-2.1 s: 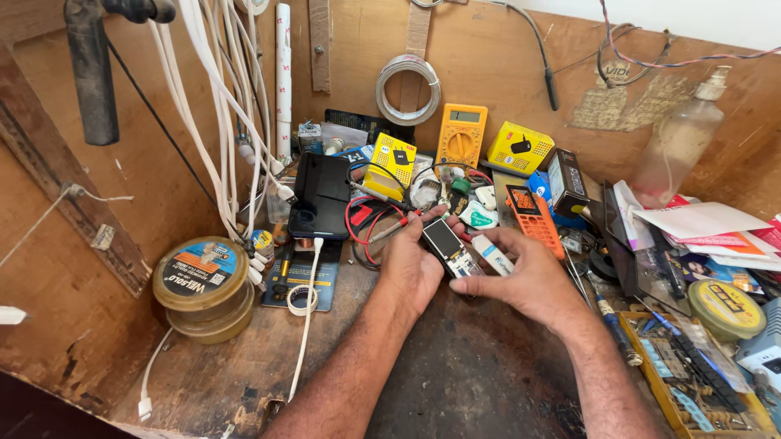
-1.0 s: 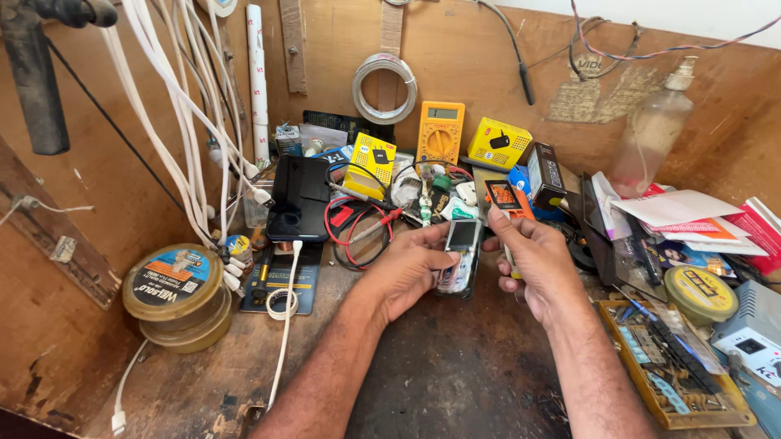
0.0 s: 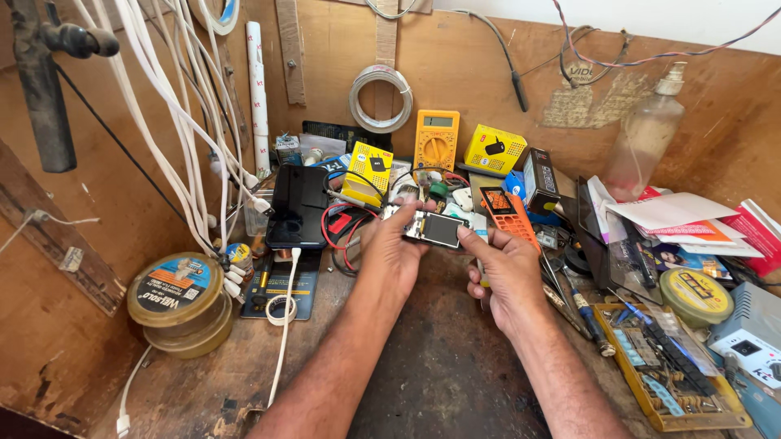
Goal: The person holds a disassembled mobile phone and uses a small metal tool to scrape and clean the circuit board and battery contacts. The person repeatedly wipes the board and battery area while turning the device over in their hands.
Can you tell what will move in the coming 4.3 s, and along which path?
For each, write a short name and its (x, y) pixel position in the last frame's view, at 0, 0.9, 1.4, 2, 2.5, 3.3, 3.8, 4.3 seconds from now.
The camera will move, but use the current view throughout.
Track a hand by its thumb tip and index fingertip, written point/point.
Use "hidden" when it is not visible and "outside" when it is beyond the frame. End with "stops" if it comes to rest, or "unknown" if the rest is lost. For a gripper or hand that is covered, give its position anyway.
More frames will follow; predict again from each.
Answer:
disassembled phone circuit board with screen: (430, 228) (422, 244) stops
flat metal pry tool with white label: (483, 274) (468, 246) (466, 249) (466, 249) (467, 248) (444, 251) (434, 241) (451, 253)
left hand: (411, 200)/(405, 197) (426, 219)/(399, 204) (425, 221)/(399, 206) (423, 221)/(399, 207) stops
right hand: (465, 231)/(466, 240) (455, 242)/(459, 231) (453, 252)/(455, 238) (451, 252)/(454, 237) (449, 247)/(452, 232) (444, 248)/(446, 233) (442, 251)/(442, 239) (444, 244)/(445, 236)

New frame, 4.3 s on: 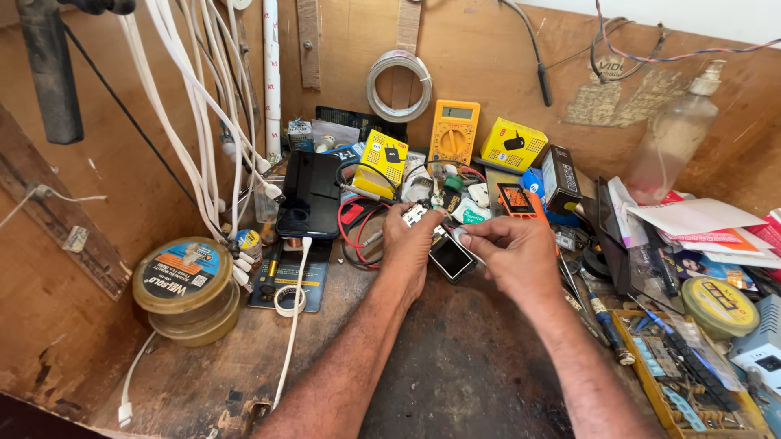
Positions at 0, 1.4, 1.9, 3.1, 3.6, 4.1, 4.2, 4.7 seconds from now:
flat metal pry tool with white label: (470, 250) (481, 262) (478, 250) (470, 261) (483, 266) (487, 253) (486, 253) (456, 248)
right hand: (462, 240)/(464, 232) (469, 245)/(470, 238) (467, 249)/(472, 237) (467, 251)/(468, 245) (468, 249)/(468, 241) (474, 253)/(474, 241) (473, 254)/(473, 241) (463, 258)/(463, 247)

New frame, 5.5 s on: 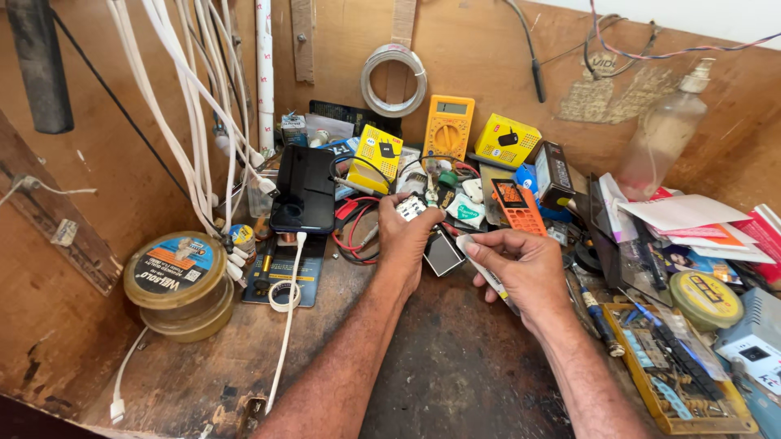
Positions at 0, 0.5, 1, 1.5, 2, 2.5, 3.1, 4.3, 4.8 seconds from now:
disassembled phone circuit board with screen: (433, 238) (437, 240) (449, 239) (454, 236) (448, 234) stops
flat metal pry tool with white label: (487, 273) (490, 281) (500, 281) (502, 251) (495, 251) (495, 251) (494, 252) (493, 244) (495, 242)
left hand: (440, 212)/(410, 191) (445, 213)/(420, 195) (445, 194)/(444, 201) (448, 207)/(458, 221) (447, 204)/(457, 216) (440, 203)/(451, 215) (433, 199)/(450, 214) (438, 198)/(445, 213) (443, 199)/(443, 211)
right hand: (469, 248)/(470, 243) (462, 249)/(463, 256) (478, 241)/(482, 249) (476, 239)/(486, 236) (467, 246)/(475, 239) (467, 247)/(471, 238) (465, 251)/(471, 237) (473, 241)/(476, 237) (478, 238)/(479, 237)

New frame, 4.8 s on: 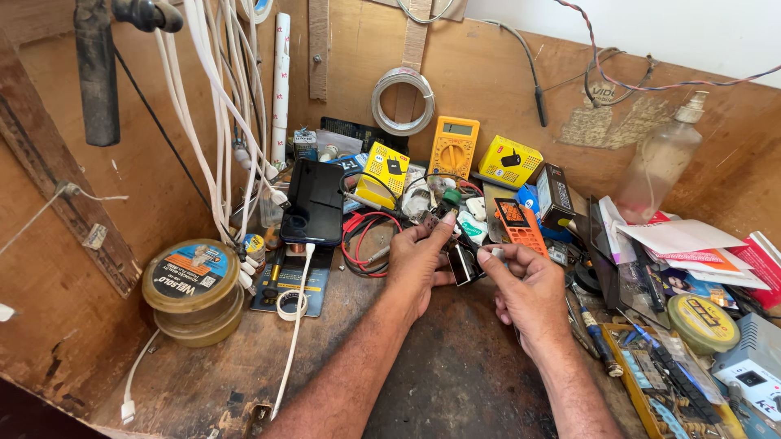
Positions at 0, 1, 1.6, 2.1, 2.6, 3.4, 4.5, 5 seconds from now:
left hand: (450, 217)/(449, 228) (450, 217)/(447, 228) (451, 217)/(450, 228) (463, 230)/(442, 222) (459, 228)/(450, 221) (441, 213)/(446, 218) (449, 222)/(443, 219) (455, 225)/(438, 219)
right hand: (484, 255)/(484, 254) (488, 253)/(488, 255) (481, 253)/(485, 250) (501, 245)/(497, 254) (498, 257)/(497, 240) (475, 263)/(479, 246) (484, 257)/(484, 246) (486, 257)/(485, 251)

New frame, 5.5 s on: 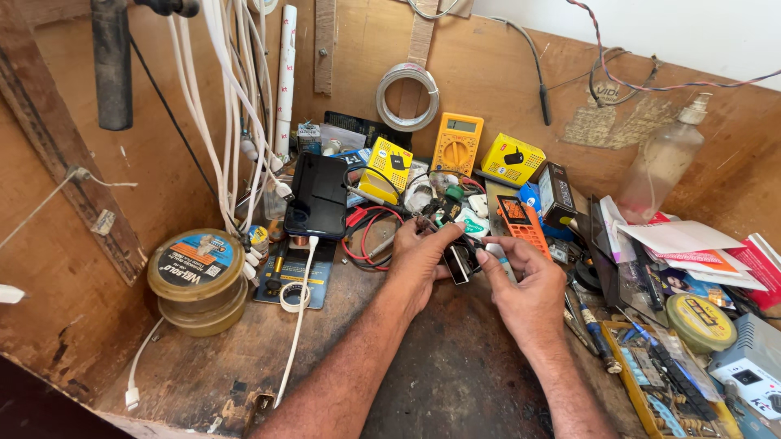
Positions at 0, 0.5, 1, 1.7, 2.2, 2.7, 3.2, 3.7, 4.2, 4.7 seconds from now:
flat metal pry tool with white label: (503, 263) (504, 264) (508, 293) (508, 293) (508, 293) (508, 293) hidden hidden hidden hidden
metal tweezers: hidden (565, 301) (562, 271) (553, 277) (576, 271) (528, 261) (473, 260) (465, 258) (469, 260) (471, 263)
left hand: (459, 225)/(446, 218) (452, 222)/(433, 211) (449, 225)/(416, 205) (450, 223)/(417, 207) (450, 223)/(413, 207) (452, 223)/(414, 208) (451, 225)/(411, 210) (450, 226)/(411, 212) (448, 227)/(415, 216) (448, 227)/(417, 213)
right hand: (482, 256)/(487, 244) (500, 256)/(502, 242) (560, 269)/(568, 268) (553, 286)/(565, 290) (589, 283)/(600, 271) (526, 266)/(528, 252) (484, 279)/(487, 265) (474, 281)/(476, 262) (478, 274)/(478, 264) (478, 270)/(481, 260)

